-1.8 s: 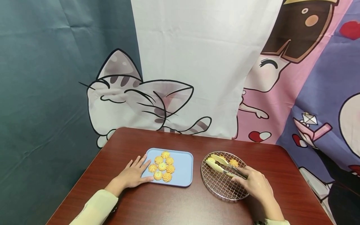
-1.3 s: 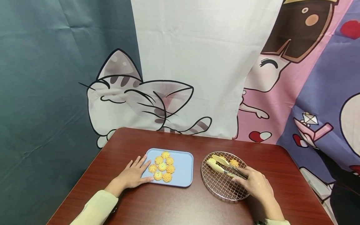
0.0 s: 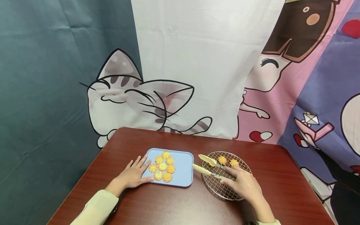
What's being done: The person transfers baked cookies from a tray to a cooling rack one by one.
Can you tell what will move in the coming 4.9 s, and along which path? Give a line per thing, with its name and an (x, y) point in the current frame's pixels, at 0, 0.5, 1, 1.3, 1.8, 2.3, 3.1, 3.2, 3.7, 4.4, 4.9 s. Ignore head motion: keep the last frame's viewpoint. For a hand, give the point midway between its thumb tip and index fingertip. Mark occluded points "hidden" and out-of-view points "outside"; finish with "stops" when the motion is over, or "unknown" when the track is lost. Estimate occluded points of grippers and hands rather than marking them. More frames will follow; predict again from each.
metal tongs with pale yellow tips: (217, 171) (209, 173) (203, 175) (199, 176) (195, 177) (192, 179) (189, 179) stops
right hand: (223, 175) (215, 177) (208, 178) (204, 180) (200, 181) (197, 182) (193, 182) (192, 182) (190, 181) stops

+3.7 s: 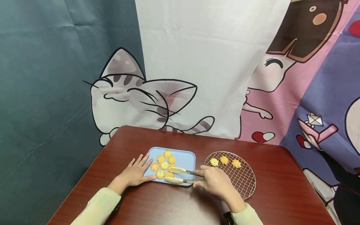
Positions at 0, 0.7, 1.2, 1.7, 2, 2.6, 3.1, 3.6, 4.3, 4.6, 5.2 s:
metal tongs with pale yellow tips: (190, 177) (189, 177) (191, 175) (194, 175) (198, 176) (205, 176) (215, 175) (226, 176) (241, 178) (247, 179) (256, 182)
golden swirl cookie: (169, 176) (169, 175) (170, 173) (173, 171) (177, 171) (184, 170) (194, 168) (204, 167) (219, 166) (225, 167) (235, 170)
right hand: (192, 180) (193, 180) (194, 178) (198, 179) (202, 179) (209, 180) (221, 179) (232, 180) (248, 183) (254, 185) (262, 190)

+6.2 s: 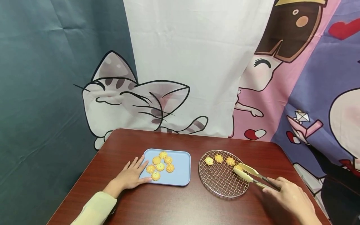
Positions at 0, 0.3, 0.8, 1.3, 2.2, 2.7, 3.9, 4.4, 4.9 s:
metal tongs with pale yellow tips: (258, 179) (258, 179) (255, 179) (244, 179) (223, 177) (213, 177) (196, 176) (192, 176) (189, 176)
right hand: (265, 188) (266, 188) (261, 187) (249, 184) (230, 181) (219, 180) (201, 179) (196, 180) (193, 180)

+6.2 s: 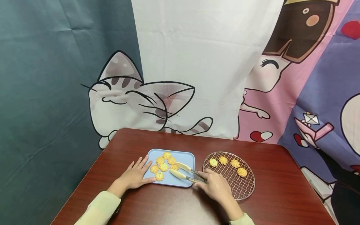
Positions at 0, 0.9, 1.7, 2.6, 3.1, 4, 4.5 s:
metal tongs with pale yellow tips: (192, 176) (195, 176) (205, 178) (220, 179) (231, 180) (241, 183) (244, 183)
golden swirl cookie: (174, 167) (177, 167) (187, 166) (202, 166) (213, 166) (224, 168) (227, 168)
right hand: (195, 181) (199, 181) (211, 183) (226, 185) (237, 186) (248, 188) (249, 188)

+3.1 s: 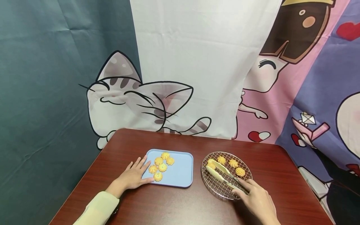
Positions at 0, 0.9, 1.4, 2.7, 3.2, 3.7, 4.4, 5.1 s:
metal tongs with pale yellow tips: (229, 180) (240, 182) (242, 182) (244, 183) (241, 182) (231, 179) (216, 175) (205, 171)
golden swirl cookie: (212, 166) (222, 167) (225, 168) stops
right hand: (235, 186) (246, 188) (248, 187) (250, 188) (247, 186) (236, 183) (221, 178) (209, 174)

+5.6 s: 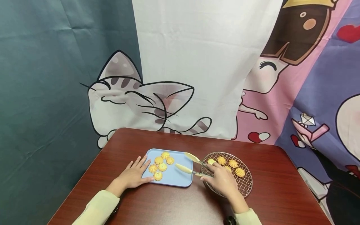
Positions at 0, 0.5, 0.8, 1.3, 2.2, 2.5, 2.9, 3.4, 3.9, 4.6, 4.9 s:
metal tongs with pale yellow tips: (199, 170) (195, 169) (192, 168) (189, 167) (186, 166) (187, 166) (187, 167) (188, 167) (191, 168) (197, 170) (201, 171)
golden swirl cookie: (170, 161) (170, 161) (170, 161) (170, 161) (170, 160) (170, 160) (171, 160) (172, 159) (174, 160) (180, 161) (184, 162)
right hand: (203, 172) (198, 171) (196, 171) (192, 170) (190, 169) (190, 170) (190, 169) (191, 171) (194, 172) (201, 174) (205, 176)

